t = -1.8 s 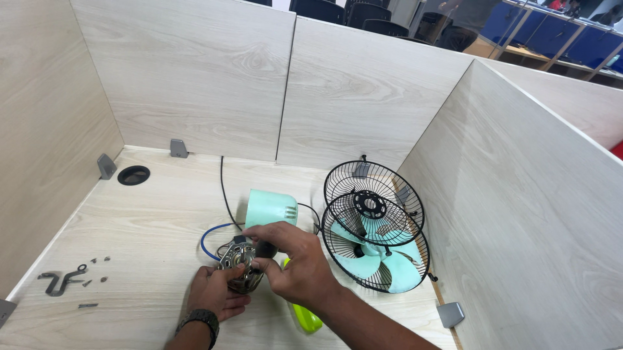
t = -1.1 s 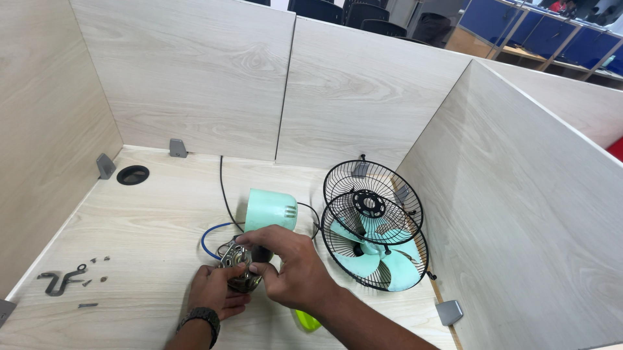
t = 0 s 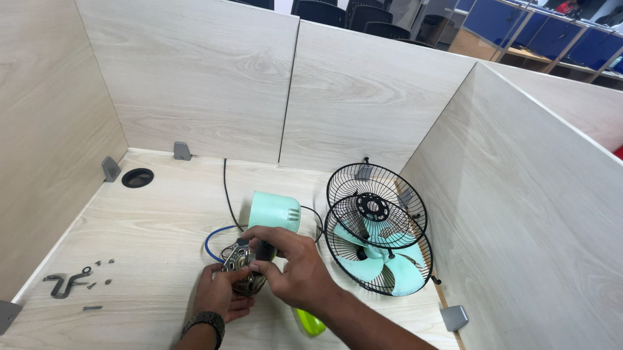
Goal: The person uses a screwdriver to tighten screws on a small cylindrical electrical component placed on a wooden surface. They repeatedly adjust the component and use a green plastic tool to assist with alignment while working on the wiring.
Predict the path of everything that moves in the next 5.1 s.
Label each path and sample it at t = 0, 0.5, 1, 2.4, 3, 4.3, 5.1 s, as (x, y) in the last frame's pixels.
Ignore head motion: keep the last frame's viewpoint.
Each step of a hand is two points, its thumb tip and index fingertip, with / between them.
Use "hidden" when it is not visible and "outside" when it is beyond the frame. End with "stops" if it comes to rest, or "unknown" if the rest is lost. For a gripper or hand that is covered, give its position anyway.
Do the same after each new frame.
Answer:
black-handled screwdriver: (263, 253) (272, 247) (253, 241) (193, 277) stops
round metal fan motor with wires: (243, 268) (245, 267) (234, 268) (258, 261) stops
long metal screw: (92, 308) (92, 308) (92, 308) (92, 308) (115, 294) hidden hidden
small metal nut: (107, 282) (107, 282) (107, 282) (107, 282) (107, 282) (107, 282) (123, 261)
left hand: (246, 269)/(227, 269) (245, 266)/(229, 272) (240, 270)/(219, 273) (130, 314)/(113, 300) (137, 311)/(134, 320) (145, 288)/(135, 281) (151, 275)/(145, 271)
right hand: (256, 267)/(245, 236) (260, 256)/(258, 227) (248, 253)/(244, 219) (211, 300)/(218, 295) (216, 313)/(217, 309) (197, 324)/(197, 318) (206, 319)/(200, 314)

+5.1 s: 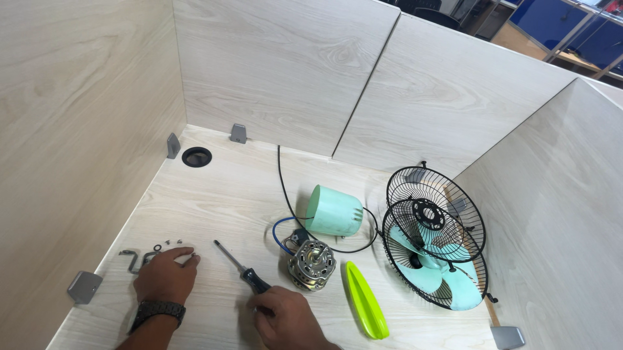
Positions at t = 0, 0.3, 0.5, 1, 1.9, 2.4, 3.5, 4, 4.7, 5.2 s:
round metal fan motor with wires: (312, 264) (315, 259) (320, 262) (333, 269) (333, 265) stops
long metal screw: hidden hidden (303, 290) (328, 297) (340, 274) (327, 279) (322, 281) (322, 284) hidden hidden
small metal nut: (194, 254) hidden hidden hidden (277, 264) hidden hidden hidden hidden hidden
left hand: (197, 259)/(190, 254) (197, 261)/(193, 259) (196, 259)/(193, 257) (196, 261)/(198, 257) (275, 268)/(276, 261) (281, 263)/(289, 259) (304, 279)/(308, 278) (310, 256)/(306, 271) (309, 265)/(308, 271) (317, 257)/(309, 274)
right hand: (259, 315)/(252, 309) (285, 293)/(283, 286) (301, 298)/(299, 290) (325, 302)/(322, 295) (335, 278)/(339, 264) (324, 285)/(330, 274) (325, 282)/(329, 279) (325, 287)/(331, 284) (326, 288)/(330, 285) (330, 286)/(335, 284)

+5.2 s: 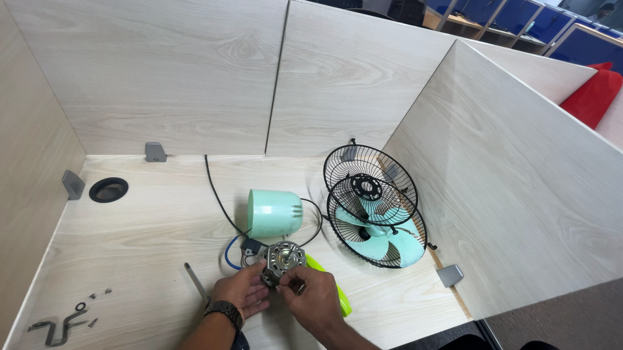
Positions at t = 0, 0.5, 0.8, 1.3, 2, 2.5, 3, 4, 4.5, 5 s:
black-handled screwdriver: (202, 291) (202, 291) (202, 291) (202, 291) (202, 291) (202, 291) (202, 291) (202, 291) (200, 308) (259, 329)
right hand: (280, 288)/(284, 284) (281, 289)/(285, 285) (279, 290)/(283, 284) (280, 290)/(282, 285) (281, 289)/(284, 284) (278, 288)/(276, 285) (279, 296)/(276, 291) (276, 322)/(275, 312) (243, 336)/(251, 336) (284, 329)/(288, 307)

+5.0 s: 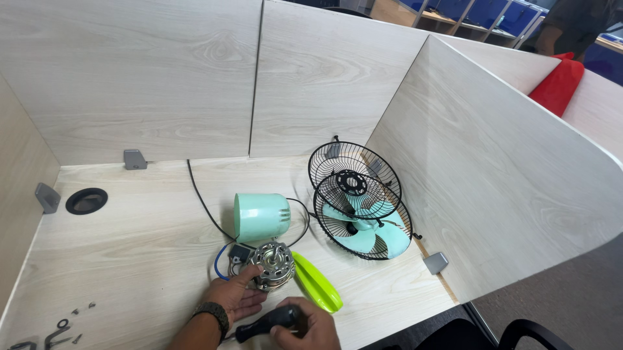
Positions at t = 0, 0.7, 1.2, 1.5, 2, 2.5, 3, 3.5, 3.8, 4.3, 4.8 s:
black-handled screwdriver: (248, 331) (289, 246) (281, 251) (280, 243) (279, 237) (278, 237) (276, 235) (277, 238) (279, 238) (275, 235) (271, 234)
right hand: (274, 329)/(277, 307) (287, 250)/(293, 228) (279, 262)/(279, 231) (273, 255)/(271, 218) (269, 250)/(272, 215) (271, 245)/(274, 218) (275, 239)/(272, 211) (265, 244)/(264, 221) (281, 242)/(269, 216) (277, 245)/(270, 215) (271, 244)/(260, 214)

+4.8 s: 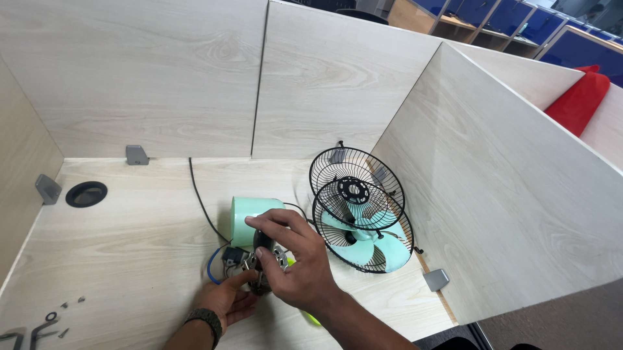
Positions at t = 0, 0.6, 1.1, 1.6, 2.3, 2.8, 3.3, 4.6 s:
right hand: (260, 255)/(251, 224) (254, 254)/(256, 229) (273, 253)/(262, 233) (258, 252)/(257, 232) (253, 257)/(255, 234) (270, 245)/(269, 225) (265, 255)/(260, 233) (260, 259)/(262, 231)

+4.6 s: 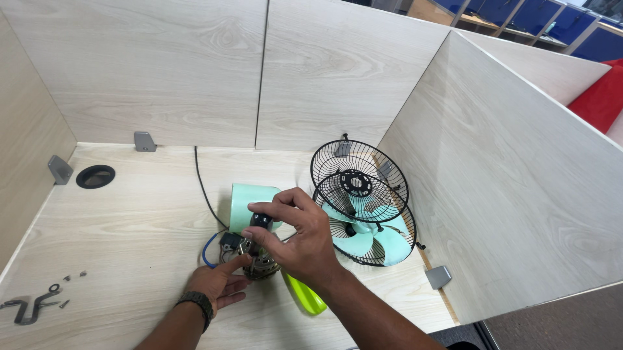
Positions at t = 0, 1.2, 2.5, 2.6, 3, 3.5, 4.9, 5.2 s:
right hand: (247, 237)/(251, 210) (259, 231)/(253, 203) (254, 240)/(253, 210) (261, 238)/(251, 206) (258, 240)/(252, 208) (252, 238)/(252, 206) (241, 242)/(245, 218) (244, 240)/(241, 214)

